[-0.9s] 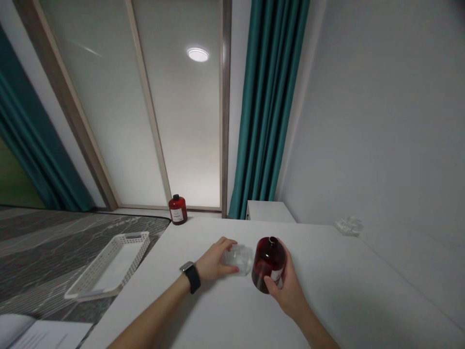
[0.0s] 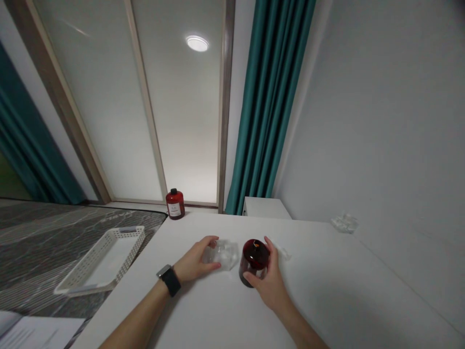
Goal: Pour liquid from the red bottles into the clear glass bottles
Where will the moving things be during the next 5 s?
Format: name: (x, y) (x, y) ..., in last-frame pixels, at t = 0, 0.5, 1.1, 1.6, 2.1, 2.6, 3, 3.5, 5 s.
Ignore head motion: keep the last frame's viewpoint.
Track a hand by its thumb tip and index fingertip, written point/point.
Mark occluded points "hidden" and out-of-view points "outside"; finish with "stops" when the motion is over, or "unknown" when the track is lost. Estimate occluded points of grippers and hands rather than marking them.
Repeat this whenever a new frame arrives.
red bottle with white label: (254, 263) (249, 262) (261, 271) (259, 268) (255, 267) (261, 268) (262, 275) stops
clear square glass bottle: (222, 255) (221, 255) (223, 255) (225, 257) (226, 259) (230, 264) (231, 268) (231, 271) (233, 272)
left hand: (218, 265)/(219, 240) (219, 265)/(220, 240) (223, 264)/(221, 238) (227, 269)/(225, 240) (228, 269)/(227, 240) (230, 279)/(230, 245) (233, 287)/(234, 249) (234, 291)/(235, 253) (235, 292)/(234, 257)
right hand: (249, 270)/(264, 239) (241, 271)/(255, 240) (254, 274)/(267, 246) (254, 271)/(264, 242) (247, 273)/(259, 242) (259, 285)/(259, 247) (265, 294)/(258, 252) (268, 297)/(255, 255) (271, 291)/(254, 253)

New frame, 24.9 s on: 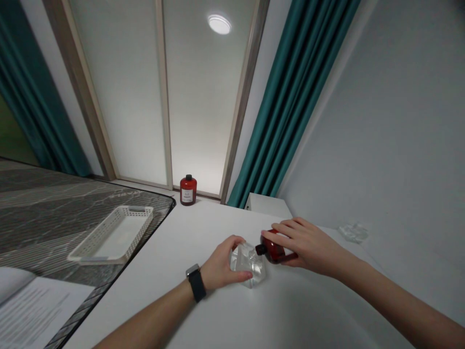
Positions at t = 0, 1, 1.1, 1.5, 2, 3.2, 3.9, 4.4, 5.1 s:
clear square glass bottle: (248, 264) (249, 264) (249, 264) (249, 263) (249, 263) (249, 263) (249, 262) (250, 263) (247, 253)
left hand: (251, 276)/(247, 247) (252, 275)/(247, 246) (252, 275)/(247, 246) (252, 275)/(247, 246) (252, 276)/(247, 246) (252, 276)/(247, 246) (252, 274)/(246, 246) (255, 277)/(249, 246) (250, 264)/(245, 238)
right hand: (280, 260)/(263, 236) (280, 258)/(263, 235) (281, 259)/(263, 235) (281, 258)/(263, 235) (280, 258)/(263, 235) (282, 254)/(263, 236) (281, 254)/(262, 234) (279, 256)/(262, 231) (275, 254)/(272, 220)

